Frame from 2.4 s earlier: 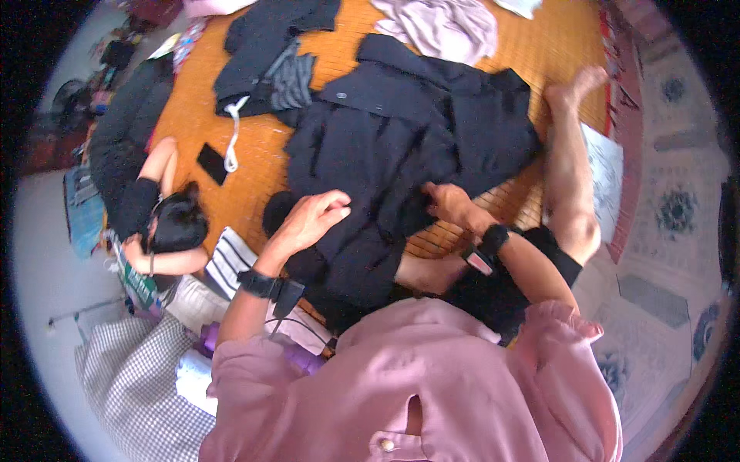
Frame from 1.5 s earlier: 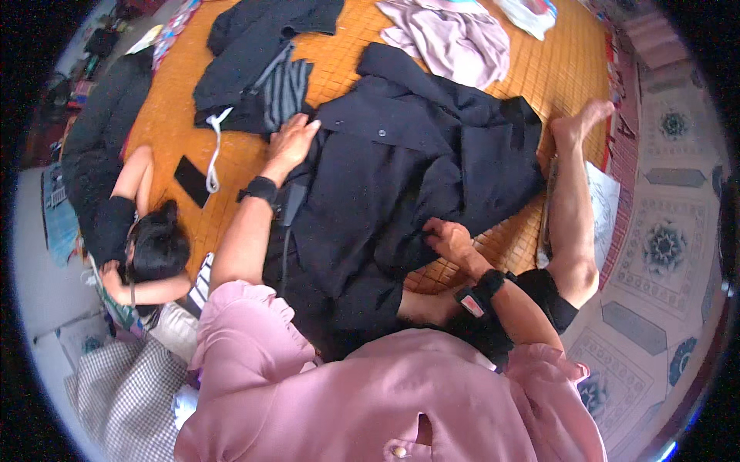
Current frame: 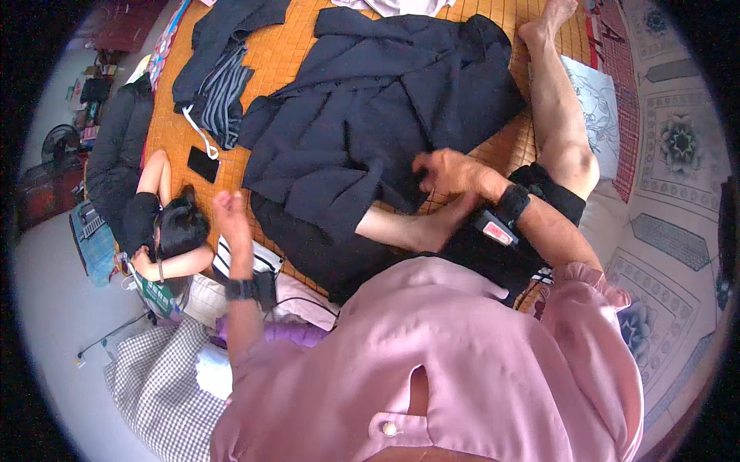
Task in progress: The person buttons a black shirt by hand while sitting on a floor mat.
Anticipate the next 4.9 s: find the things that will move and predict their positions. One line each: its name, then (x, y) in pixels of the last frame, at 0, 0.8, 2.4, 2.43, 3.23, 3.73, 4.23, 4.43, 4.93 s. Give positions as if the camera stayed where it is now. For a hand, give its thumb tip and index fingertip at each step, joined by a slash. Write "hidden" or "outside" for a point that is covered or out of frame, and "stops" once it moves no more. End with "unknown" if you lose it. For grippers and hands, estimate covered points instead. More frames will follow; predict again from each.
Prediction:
black button-up shirt: (382, 115) (398, 108) (397, 112) (397, 112) (389, 96) (406, 131) (404, 135) (428, 135) (424, 128)
left hand: (235, 194)/(230, 193) (350, 155)/(340, 137) (339, 115)/(336, 106) (351, 111)/(349, 102) (446, 74)/(436, 68) (388, 83)/(394, 82) (343, 76)/(341, 73) (405, 95)/(395, 75) (421, 33)/(414, 33)
right hand: (425, 188)/(417, 173) (474, 210)/(472, 209) (440, 112)/(433, 100) (441, 115)/(435, 105) (420, 178)/(414, 175) (472, 73)/(475, 46) (485, 65)/(473, 68) (493, 66)/(479, 69) (473, 69)/(486, 41)

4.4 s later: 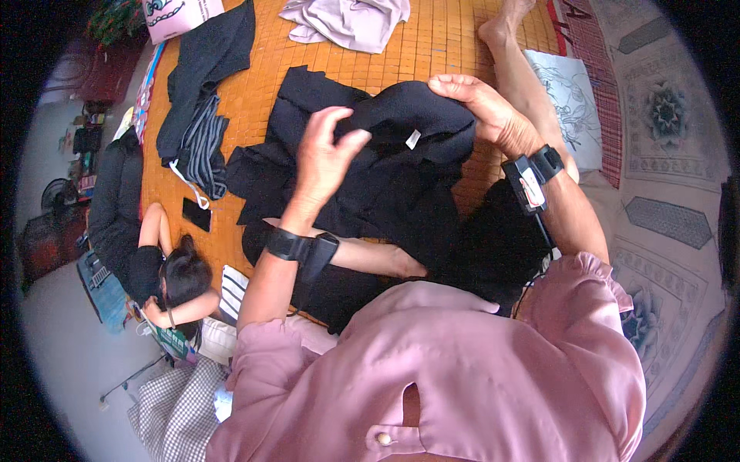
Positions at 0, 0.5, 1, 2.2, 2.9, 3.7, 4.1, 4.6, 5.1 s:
black button-up shirt: (387, 167) (381, 161) (369, 142) (330, 173) (354, 172) (359, 157) (368, 176) (361, 171) (370, 169)
left hand: (357, 132)/(344, 114) (358, 67)/(353, 67) (320, 175)/(314, 169) (269, 275)/(264, 269) (310, 162)/(307, 149) (295, 162)/(296, 165) (333, 208)/(335, 206) (334, 210)/(334, 205) (341, 198)/(340, 216)
right hand: (435, 84)/(423, 90) (418, 90)/(427, 56) (451, 58)/(453, 48) (344, 231)/(338, 224) (369, 237)/(367, 229) (326, 242)/(339, 240) (351, 322)/(370, 307) (389, 211)/(383, 191) (399, 203)/(397, 201)

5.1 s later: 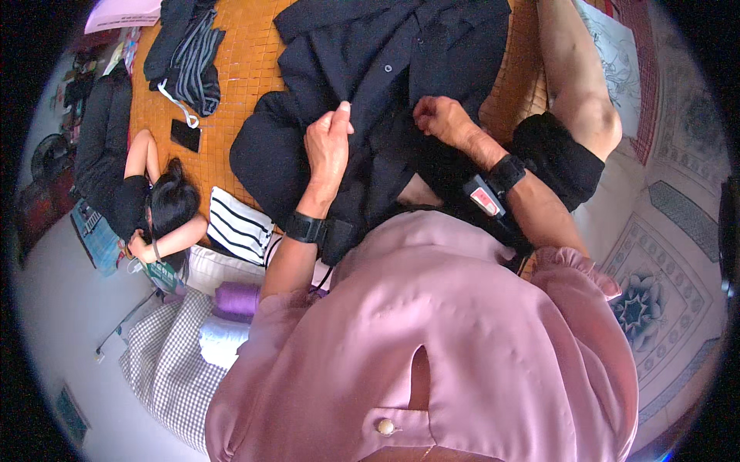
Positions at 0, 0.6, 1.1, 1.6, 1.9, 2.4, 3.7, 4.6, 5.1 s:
black button-up shirt: (387, 81) (386, 81) (388, 72) (395, 72) (395, 72) (395, 73) (394, 72) stops
left hand: (350, 108)/(347, 129) (347, 117)/(342, 112) (371, 125)/(370, 119) (390, 115)/(385, 106) (379, 112)/(371, 97) (365, 111)/(365, 105) (386, 109)/(380, 117) (390, 112)/(385, 120) (380, 106)/(379, 110)
right hand: (416, 123)/(413, 121) (397, 146)/(390, 137) (404, 100)/(404, 95) (407, 109)/(402, 97) (409, 117)/(401, 98) (419, 123)/(405, 90) (415, 115)/(407, 92) stops

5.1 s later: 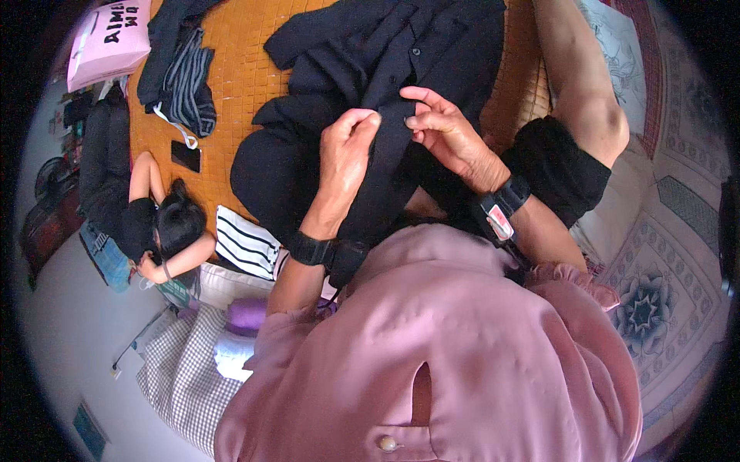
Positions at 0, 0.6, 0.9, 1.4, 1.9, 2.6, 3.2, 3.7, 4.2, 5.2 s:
left hand: (377, 121)/(376, 124) (381, 126)/(381, 116) (383, 127)/(382, 117) (383, 128)/(383, 113) (382, 129)/(379, 121) (391, 130)/(391, 126) (385, 130)/(383, 121) (382, 129)/(381, 118) (388, 123)/(382, 115) (383, 129)/(376, 119)
right hand: (411, 124)/(402, 98) (399, 127)/(396, 98) (399, 128)/(395, 100) (398, 124)/(396, 100) (404, 121)/(395, 101) (402, 126)/(399, 102) (405, 122)/(398, 101) (394, 133)/(391, 107) stops

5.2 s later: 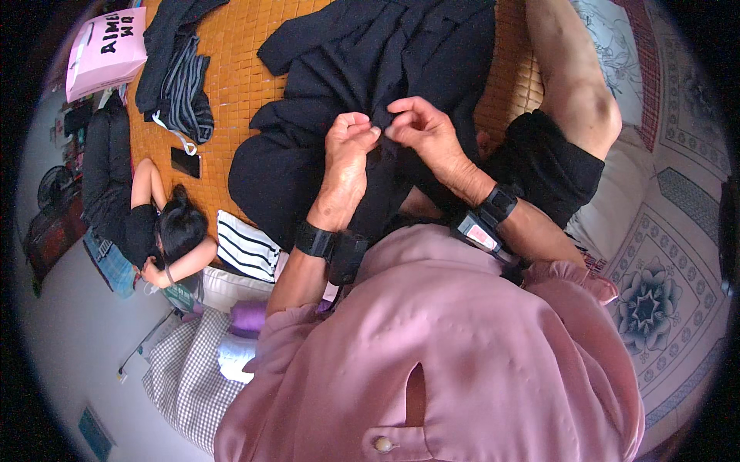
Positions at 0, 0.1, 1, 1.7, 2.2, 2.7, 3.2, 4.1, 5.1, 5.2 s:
black button-up shirt: (382, 81) (381, 81) (372, 83) (371, 144) (393, 129) (395, 134) (399, 132) (395, 134) (385, 133) (387, 134)
left hand: (375, 130)/(368, 119) (375, 126)/(366, 116) (380, 129)/(378, 124) (369, 158)/(358, 139) (374, 129)/(375, 115) (372, 142)/(377, 118) (377, 129)/(386, 122) (368, 125)/(380, 112) (367, 123)/(370, 106) (371, 121)/(373, 106)
right hand: (390, 131)/(389, 111) (396, 125)/(395, 110) (399, 125)/(390, 100) (379, 135)/(378, 136) (387, 99)/(382, 101) (392, 111)/(384, 107) (395, 111)/(395, 110) (413, 122)/(410, 119) (400, 118)/(396, 114) (397, 116)/(393, 113)

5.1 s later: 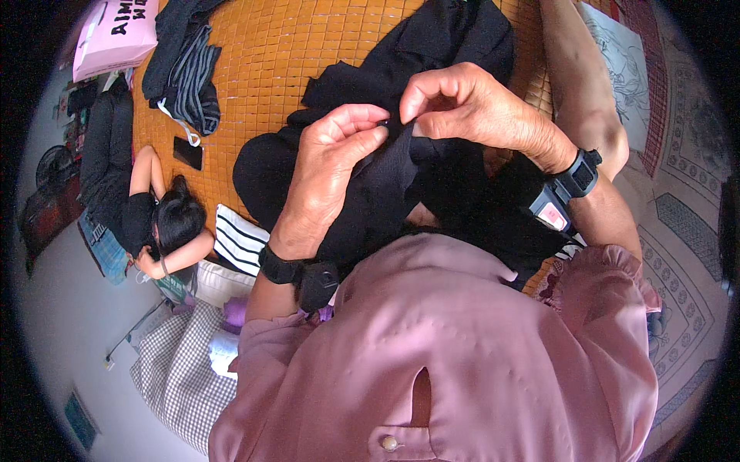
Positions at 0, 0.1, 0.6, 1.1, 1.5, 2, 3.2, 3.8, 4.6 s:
black button-up shirt: (399, 144) (401, 145) (405, 139) (400, 142) (398, 136) (399, 142) (403, 136) (414, 134) (403, 122)
left hand: (382, 132)/(386, 115) (386, 130)/(389, 115) (384, 125)/(387, 117) (390, 126)/(390, 111) (379, 111)/(382, 101) (388, 125)/(392, 121) (388, 119)/(391, 111) (399, 126)/(398, 114) (370, 107)/(378, 103)
right hand: (416, 131)/(412, 127) (413, 129)/(409, 125) (414, 116)/(410, 109) (407, 120)/(402, 114) (414, 116)/(408, 109) (410, 126)/(406, 112) (413, 119)/(391, 88) (414, 112)/(409, 110) (417, 88)/(410, 89)

